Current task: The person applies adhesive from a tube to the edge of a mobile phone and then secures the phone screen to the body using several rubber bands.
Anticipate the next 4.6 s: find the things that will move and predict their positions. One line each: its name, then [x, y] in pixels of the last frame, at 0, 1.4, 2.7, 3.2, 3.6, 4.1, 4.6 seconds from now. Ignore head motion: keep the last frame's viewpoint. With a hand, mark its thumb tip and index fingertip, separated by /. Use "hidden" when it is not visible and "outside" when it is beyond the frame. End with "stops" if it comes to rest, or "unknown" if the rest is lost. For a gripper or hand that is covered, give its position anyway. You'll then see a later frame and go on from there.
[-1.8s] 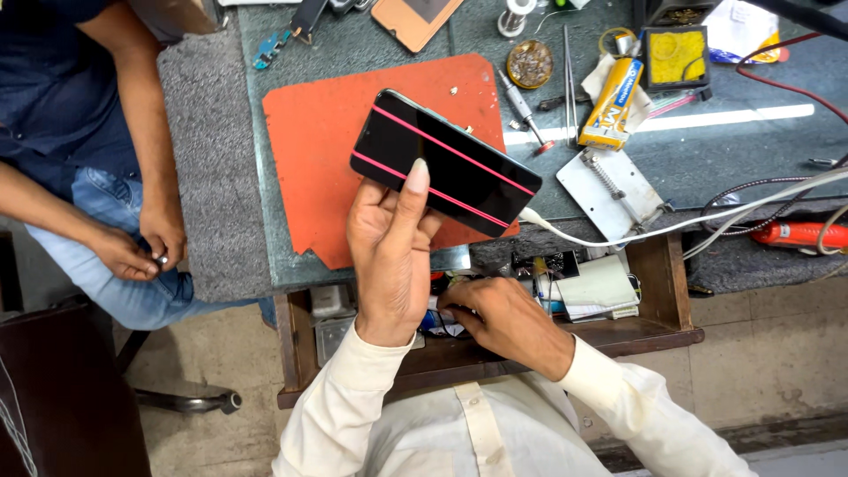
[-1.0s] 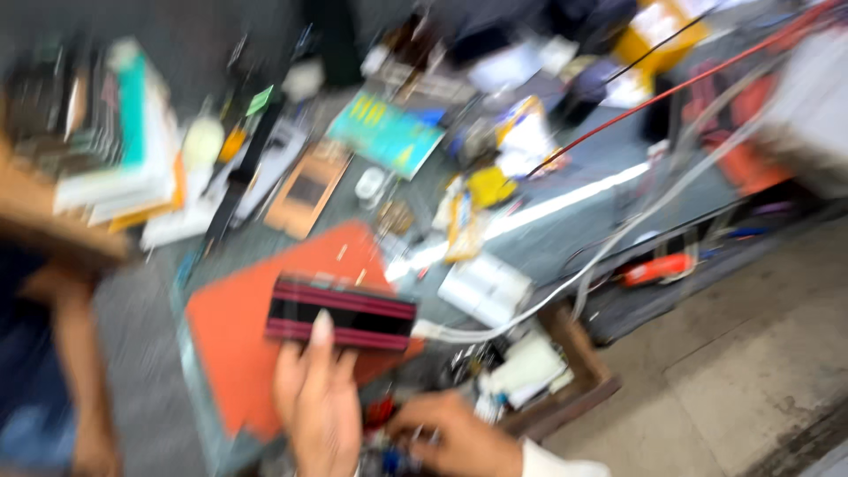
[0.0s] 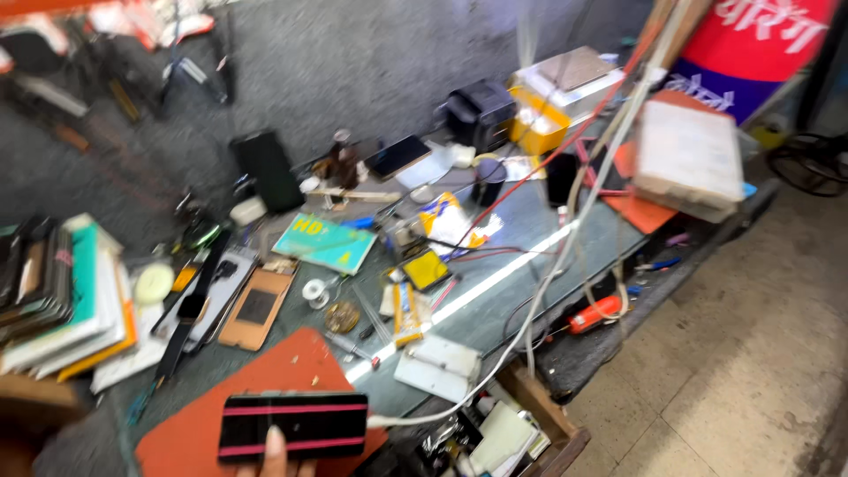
black smartphone: [293, 425] [451, 382] [411, 410] [436, 436] [408, 419] [428, 410] [424, 430]
white charging cable: [510, 347] [524, 255] [488, 320] [516, 291] [491, 361] [475, 359] [515, 303]
pink rubber band: hidden [486, 395] [492, 334] [493, 350] [493, 362] [452, 342] [358, 368]
left hand: [272, 427]/[268, 408] [462, 398]/[456, 371] [410, 422]/[403, 407] [449, 422]/[447, 398] [401, 413]/[404, 395] [424, 420]/[419, 407] [443, 415]/[439, 397]

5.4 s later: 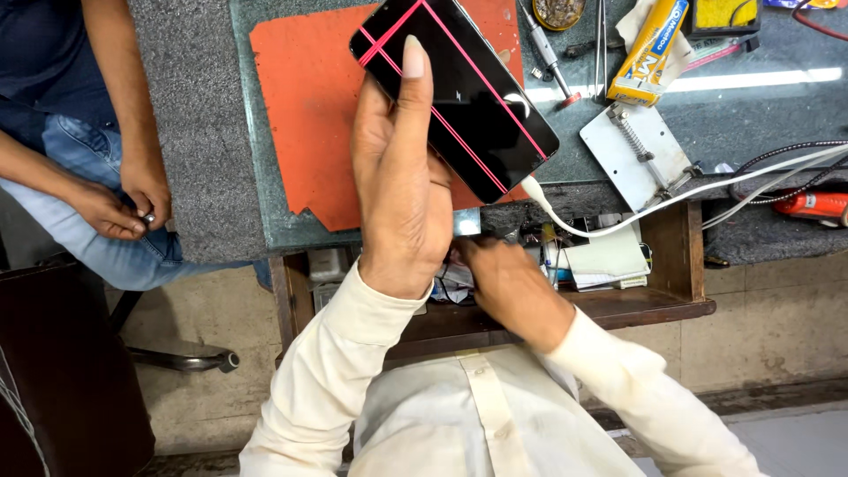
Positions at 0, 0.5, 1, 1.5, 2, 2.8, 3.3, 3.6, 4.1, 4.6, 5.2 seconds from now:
black smartphone: [454, 95] [470, 103] [469, 104] [523, 117] [568, 133] [686, 179] [708, 194] [654, 156] [558, 123] [732, 194] [741, 196]
white charging cable: [676, 199] [672, 205] [678, 194] [729, 192] [734, 214] outside [837, 165] [702, 200] [780, 209] outside outside
pink rubber band: [392, 29] [413, 41] [417, 48] [496, 59] [569, 63] [666, 135] [732, 184] [679, 104] [565, 50] [749, 199] [788, 184]
green rubber band: hidden hidden hidden [599, 330] [730, 236] [696, 225] [741, 225] [646, 183] [713, 185] [751, 195] [686, 214]
left hand: [413, 66]/[436, 41] [457, 91]/[451, 67] [466, 107]/[453, 68] [543, 144]/[519, 74] [579, 176]/[557, 107] [615, 236]/[674, 195] [600, 238]/[628, 225] [603, 203]/[570, 144] [551, 177]/[504, 96] [615, 219]/[618, 164] [629, 248]/[651, 205]
right hand: [487, 276]/[465, 257] [438, 241]/[436, 224] [456, 259]/[452, 251] [624, 329]/[614, 323] [752, 269]/[776, 217] [702, 268]/[647, 130] [723, 238]/[802, 10] [753, 199]/[843, 121] outside outside/[832, 90] [796, 465]/[691, 223]

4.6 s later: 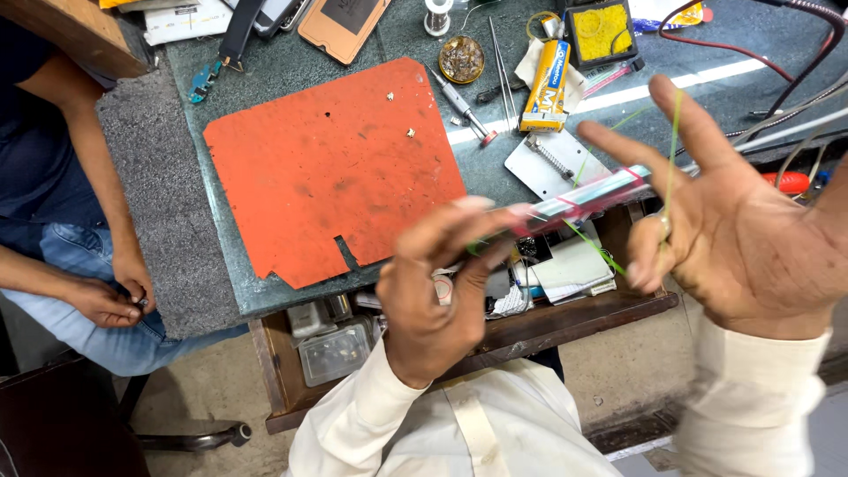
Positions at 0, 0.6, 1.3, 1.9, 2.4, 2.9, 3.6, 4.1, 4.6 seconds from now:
black smartphone: [570, 208] [603, 204] [483, 179] [589, 236] [548, 200] [533, 208] [514, 188] [522, 185] [521, 189]
white charging cable: [768, 142] [745, 121] [652, 224] [750, 127] [728, 191] [718, 201] [661, 201] [671, 204] [670, 205]
pink rubber band: [583, 209] [634, 187] [475, 121] [620, 219] [559, 132] [539, 138] [519, 123] stops
green rubber band: [623, 199] [536, 232] [599, 218] [560, 243] [539, 208] [528, 217] [513, 206] [521, 199] [520, 203]
left hand: [496, 244]/[467, 202] [531, 264]/[531, 225] [474, 233]/[422, 178] [522, 272]/[551, 224] [517, 240]/[479, 199] [511, 245]/[471, 205] [502, 242]/[453, 206] [465, 226]/[457, 204] [468, 228]/[459, 218]
right hand: outside/[666, 100] [674, 437]/[539, 238] [827, 231]/[731, 121] [607, 351]/[577, 257] [595, 216]/[618, 195] [582, 222]/[603, 214] [539, 257]/[556, 196] [541, 251]/[552, 200] [540, 253]/[550, 202]

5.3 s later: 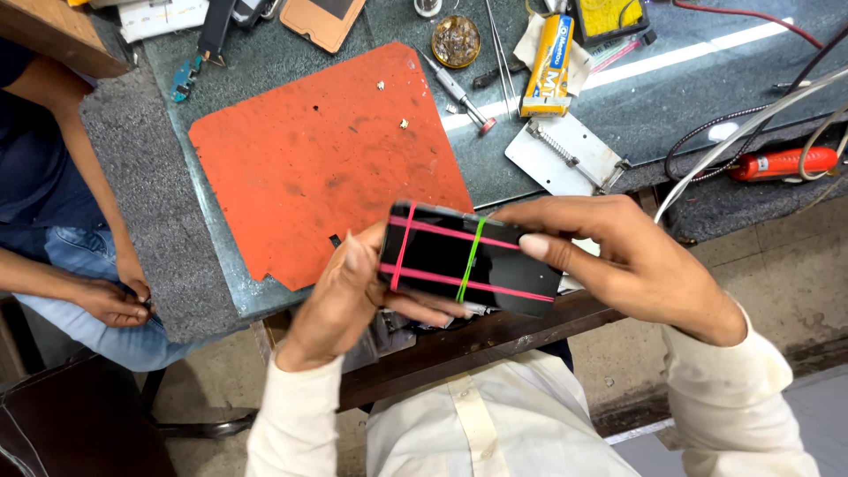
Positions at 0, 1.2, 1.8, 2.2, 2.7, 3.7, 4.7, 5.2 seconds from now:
black smartphone: [470, 258] [379, 288] [322, 272] [324, 274] [331, 294] [356, 299] [274, 248] [356, 261]
white charging cable: [702, 163] [569, 187] [530, 224] stops
pink rubber band: [401, 246] [323, 327] [298, 339] [307, 340] [301, 353] [318, 357] [281, 318] [296, 322]
green rubber band: [470, 260] [368, 280] [326, 291] [331, 291] [332, 314] [339, 311] [289, 282] [308, 288]
pink rubber band: hidden hidden hidden hidden [422, 255] [381, 247] [419, 191] [318, 260]
red rubber band: hidden hidden hidden hidden [431, 264] [370, 179] stops
left hand: [349, 240]/[437, 225] [383, 290]/[391, 270] [324, 262]/[333, 238] [323, 262]/[336, 240] [337, 286]/[357, 255] [367, 304]/[376, 234] [258, 256]/[230, 204] [338, 274]/[344, 222]
right hand: [530, 246]/[498, 220] [506, 257]/[483, 241] [428, 294]/[416, 290] [426, 299]/[411, 296] [440, 257]/[434, 250] [430, 229]/[391, 232] [568, 196]/[505, 133] [398, 351]/[385, 245]

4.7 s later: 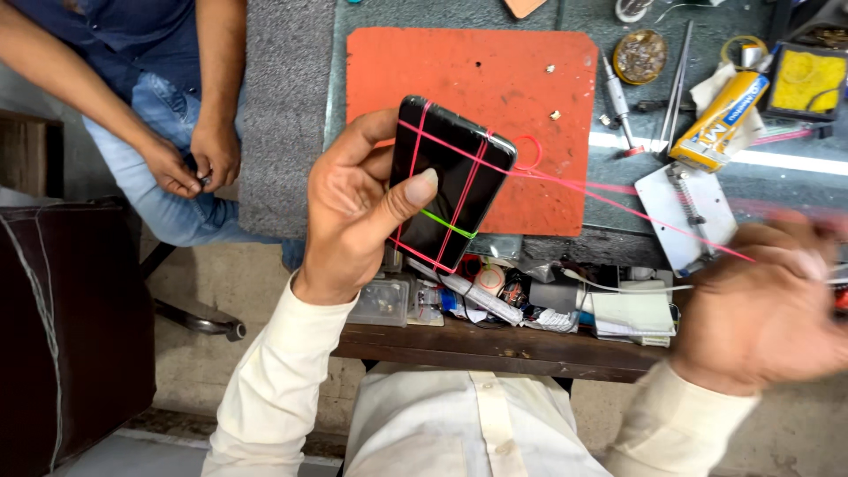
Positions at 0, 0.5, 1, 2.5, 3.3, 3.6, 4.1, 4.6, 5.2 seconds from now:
black smartphone: [448, 183] [519, 234] [519, 224] [570, 268] [465, 227] [461, 235] [481, 244] [500, 277] [530, 276]
white charging cable: [656, 290] [656, 290] [656, 290] [656, 290] [656, 290] [729, 305] [803, 277] outside hidden
pink rubber band: [421, 256] [444, 268] [468, 283] [533, 337] [457, 308] [453, 315] [469, 319] [461, 347] hidden
green rubber band: [445, 224] [471, 240] [500, 258] [560, 290] [465, 233] [464, 243] [489, 265] [498, 302] hidden
pink rubber band: [583, 189] [532, 224] [612, 225] [578, 221] [460, 153] [463, 157] [483, 178] [514, 212] [509, 276]
left hand: [433, 184]/[424, 117] [491, 238]/[530, 190] [500, 225]/[502, 164] [569, 252]/[543, 200] [447, 200]/[471, 172] [450, 205]/[473, 170] [488, 223]/[497, 179] [513, 255]/[536, 212] [523, 296]/[534, 263]
right hand: [790, 275]/[702, 174] [764, 394]/[561, 233] outside/[722, 237] [637, 254]/[658, 252] [582, 289]/[584, 295] [587, 296]/[579, 282] [630, 299]/[625, 279] [632, 271]/[652, 250] [664, 290]/[659, 271]

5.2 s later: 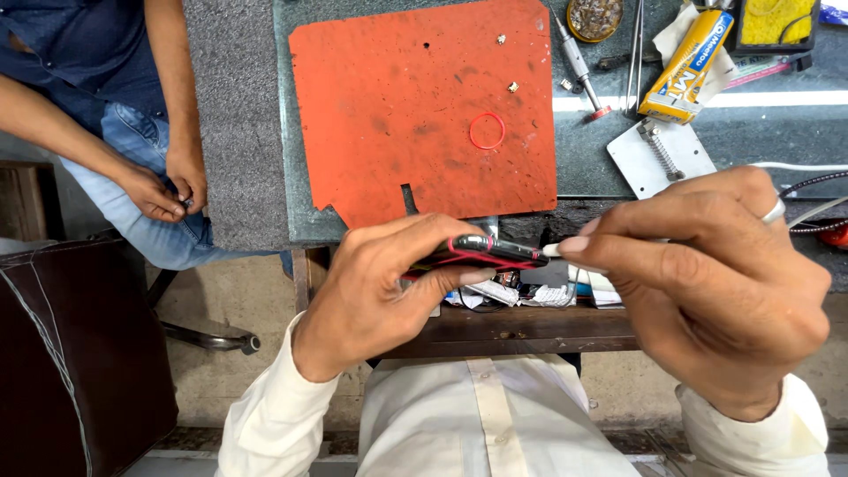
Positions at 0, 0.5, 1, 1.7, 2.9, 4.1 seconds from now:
black smartphone: [477, 256] [484, 271] [478, 268] [452, 252] [418, 97] [418, 97]
white charging cable: [788, 167] [777, 172] [760, 179] [785, 188] [673, 197] [615, 229]
pink rubber band: hidden hidden hidden [383, 292] [358, 56] [358, 56]
green rubber band: hidden hidden hidden [437, 263] [417, 90] [417, 90]
pink rubber band: [470, 258] [478, 269] [485, 271] [506, 229] [460, 144] [460, 144]
left hand: [473, 277]/[479, 243] [448, 283]/[480, 251] [438, 282]/[471, 250] [425, 230]/[454, 155] [375, 14]/outside outside
right hand: [605, 251]/[585, 233] [592, 267]/[562, 247] [574, 289]/[541, 257] [582, 209]/[562, 197] [500, 186]/[509, 184] [452, 305]/[447, 289]

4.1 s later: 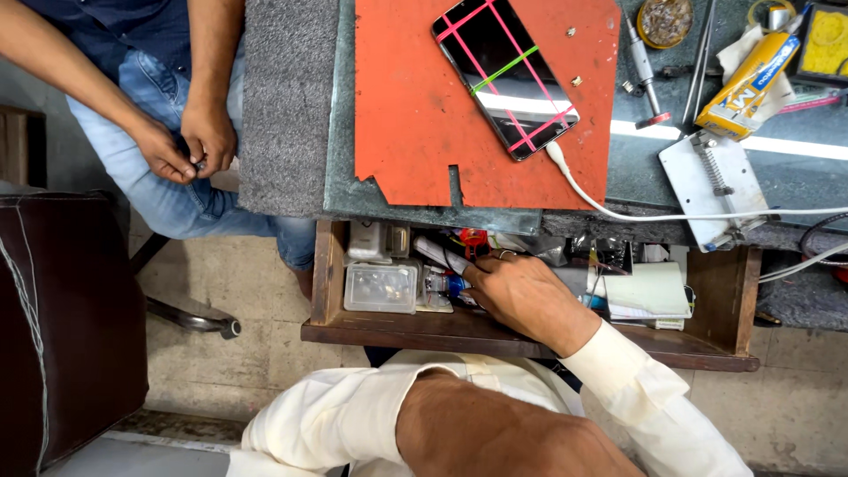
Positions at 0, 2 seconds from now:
right hand: [478, 291]/[474, 275] [451, 280]/[447, 260]

